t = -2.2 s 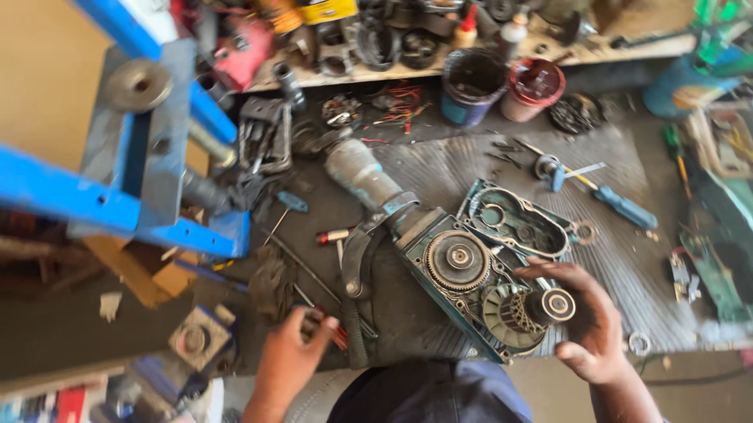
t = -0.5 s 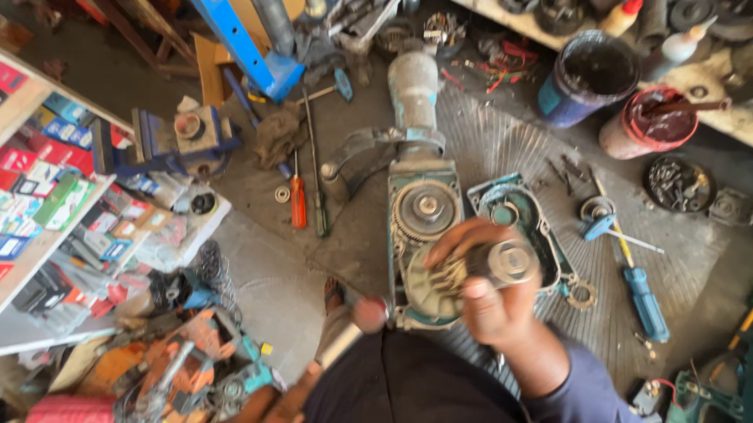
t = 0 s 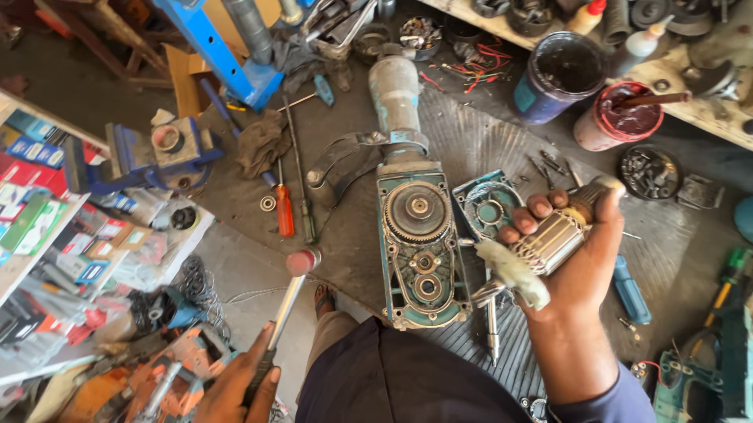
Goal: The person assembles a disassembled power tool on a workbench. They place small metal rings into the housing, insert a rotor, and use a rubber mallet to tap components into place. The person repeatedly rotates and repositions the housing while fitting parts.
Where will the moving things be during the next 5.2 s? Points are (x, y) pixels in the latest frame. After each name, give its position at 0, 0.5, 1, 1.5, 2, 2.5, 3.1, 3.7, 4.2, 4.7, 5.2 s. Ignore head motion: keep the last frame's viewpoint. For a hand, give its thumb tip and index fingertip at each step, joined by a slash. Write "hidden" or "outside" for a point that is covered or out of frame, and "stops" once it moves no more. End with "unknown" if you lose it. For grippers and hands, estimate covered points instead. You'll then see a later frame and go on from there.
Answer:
red-headed mallet with black grip: (279, 325) (316, 296) (325, 240) (330, 241) (330, 242) (330, 241) (330, 241) (330, 241) (330, 241) (263, 240) (279, 184)
motor rotor with fan: (547, 244) (571, 294) (585, 342) (585, 360) (563, 369) (563, 369) (563, 370) (628, 371) stops
left hand: (274, 373)/(264, 331) (300, 332)/(303, 298) (303, 262)/(311, 236) (307, 272)/(318, 254) (307, 270)/(323, 263) (310, 274)/(328, 263) (324, 277)/(342, 268) (341, 300)/(357, 282) (313, 271)/(324, 236) (245, 258)/(248, 230) (274, 199)/(268, 171)
right hand: (620, 196)/(562, 206) (618, 286)/(580, 268) (621, 354)/(604, 335) (625, 383)/(612, 377) (559, 410)/(602, 420) (414, 356)/(509, 349) (543, 372)/(582, 348) (388, 348)/(492, 330) (392, 318)/(474, 328) (417, 315)/(464, 325) (421, 310)/(403, 281)

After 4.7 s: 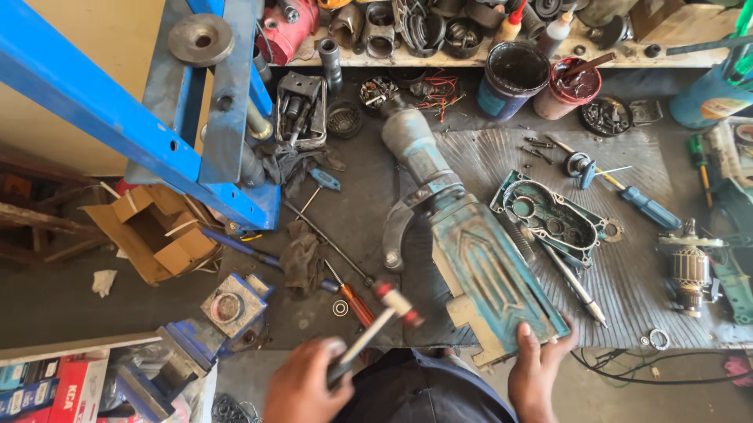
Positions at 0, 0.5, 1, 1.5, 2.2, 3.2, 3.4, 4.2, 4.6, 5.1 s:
red-headed mallet with black grip: (359, 344) (343, 285) (340, 292) stops
demolition hammer housing with side handle: (465, 235) (464, 231) (459, 239) (456, 245) (490, 231) (478, 238) (481, 239) (510, 237) (505, 237) (500, 231)
square metal block with holes: (300, 85) (300, 85) (304, 84) (310, 83) (561, 397) hidden hidden hidden hidden hidden
left hand: (344, 370)/(335, 343) (343, 301)/(327, 279) (326, 85)/(289, 50) (328, 85)/(284, 41) outside/(556, 334) (513, 368)/(473, 313) (516, 365)/(466, 313) (500, 359)/(477, 324) (499, 372)/(475, 322) (513, 370)/(479, 297)
right hand: (531, 325)/(561, 309) (539, 320)/(497, 304) (542, 344)/(493, 347) (533, 353)/(483, 358) outside/(585, 349) (515, 361)/(542, 324) (529, 379)/(548, 325) (502, 355)/(611, 323) (502, 348)/(604, 327) (517, 337)/(612, 328)

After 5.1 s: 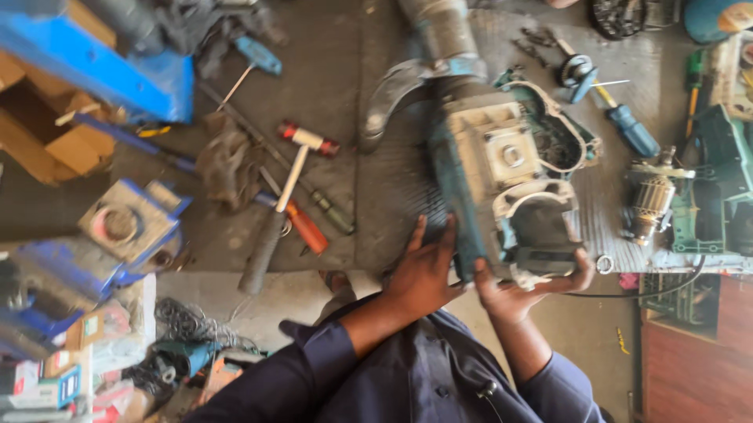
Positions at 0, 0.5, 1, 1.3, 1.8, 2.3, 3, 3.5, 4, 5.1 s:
demolition hammer housing with side handle: (485, 139) (475, 142) (481, 141) (497, 136) (488, 134) (489, 139) (475, 141) (466, 158) (454, 162) (455, 168)
square metal block with holes: hidden hidden hidden hidden (445, 258) (447, 252) (438, 256) hidden hidden (425, 287)
left hand: (468, 286)/(446, 214) (472, 288)/(456, 215) (472, 288)/(447, 210) (474, 286)/(451, 209) (458, 274)/(448, 216) (456, 262)/(450, 225) (447, 265)/(439, 221) (433, 273)/(422, 253) (444, 272)/(435, 253) (439, 294)/(428, 267)
right hand: (481, 256)/(582, 252) (520, 247)/(614, 228) (503, 249)/(601, 235) (506, 252)/(603, 232) (467, 266)/(554, 244) (461, 262)/(526, 236) (463, 296)/(536, 262) (523, 260)/(489, 240) (482, 302)/(496, 255) (499, 291)/(490, 265)

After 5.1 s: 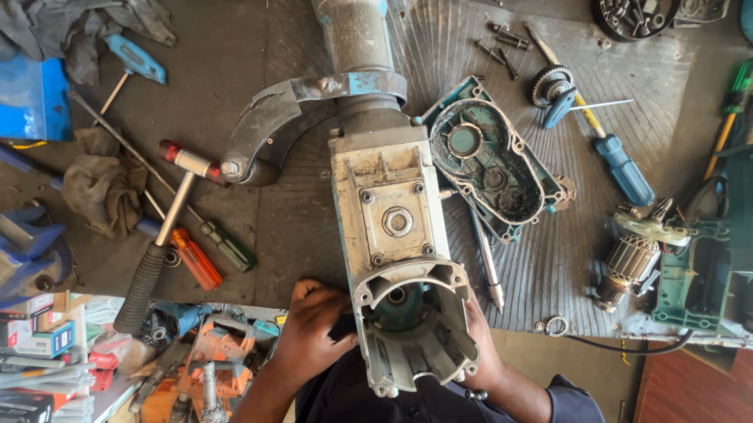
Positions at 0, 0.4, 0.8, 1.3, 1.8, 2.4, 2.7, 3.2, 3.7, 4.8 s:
red-headed mallet with black grip: (164, 234) (164, 234) (164, 234) (164, 234) (188, 216) (205, 222) (195, 253) (237, 268) (242, 261) (244, 253)
demolition hammer housing with side handle: (386, 197) (385, 196) (386, 179) (387, 171) stops
small steel punch: hidden hidden hidden hidden hidden hidden outside (425, 369) (417, 319) (417, 333)
left hand: (359, 334)/(349, 304) (369, 327)/(355, 298) (348, 322)/(338, 301) (80, 262)/(76, 243) (197, 271)/(165, 234) (210, 268)/(189, 236) (199, 310)/(205, 280) (238, 300)/(240, 265) (253, 309)/(253, 284) (251, 305)/(257, 282)
right hand: (422, 344)/(419, 311) (421, 333)/(419, 296) (459, 314)/(461, 285) (584, 277)/(572, 275) (148, 286)/(115, 252) outside outside (425, 387)/(414, 357) (421, 349)/(402, 320) (421, 362)/(398, 333)

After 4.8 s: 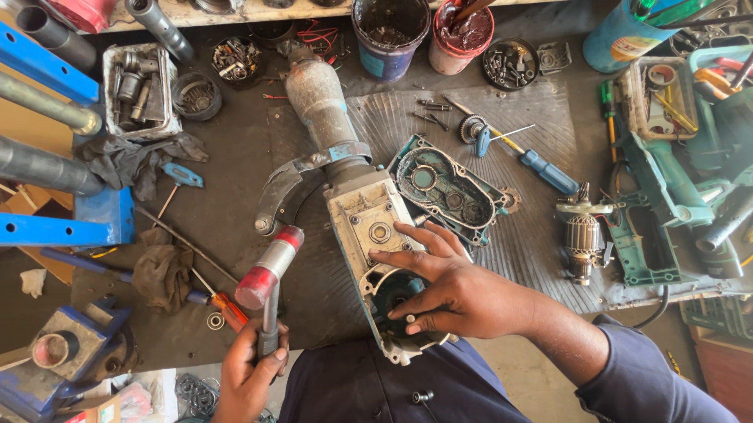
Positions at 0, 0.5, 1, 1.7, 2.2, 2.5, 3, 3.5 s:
red-headed mallet with black grip: (269, 305) (305, 335) (354, 365) (346, 398) (337, 337) (343, 343) (355, 364) (340, 394)
left hand: (281, 352)/(283, 331) (291, 386)/(288, 338) (287, 399)/(328, 367) (287, 402)/(308, 372) (289, 394)/(309, 352) (287, 392)/(308, 353) (289, 410)/(319, 376) (287, 407)/(313, 369)
right hand: (415, 336)/(393, 319) (426, 326)/(399, 311) (429, 325)/(398, 311) (426, 329)/(402, 312) (425, 326)/(407, 313) (426, 327)/(418, 313) (427, 330)/(404, 313) (426, 328)/(409, 313)

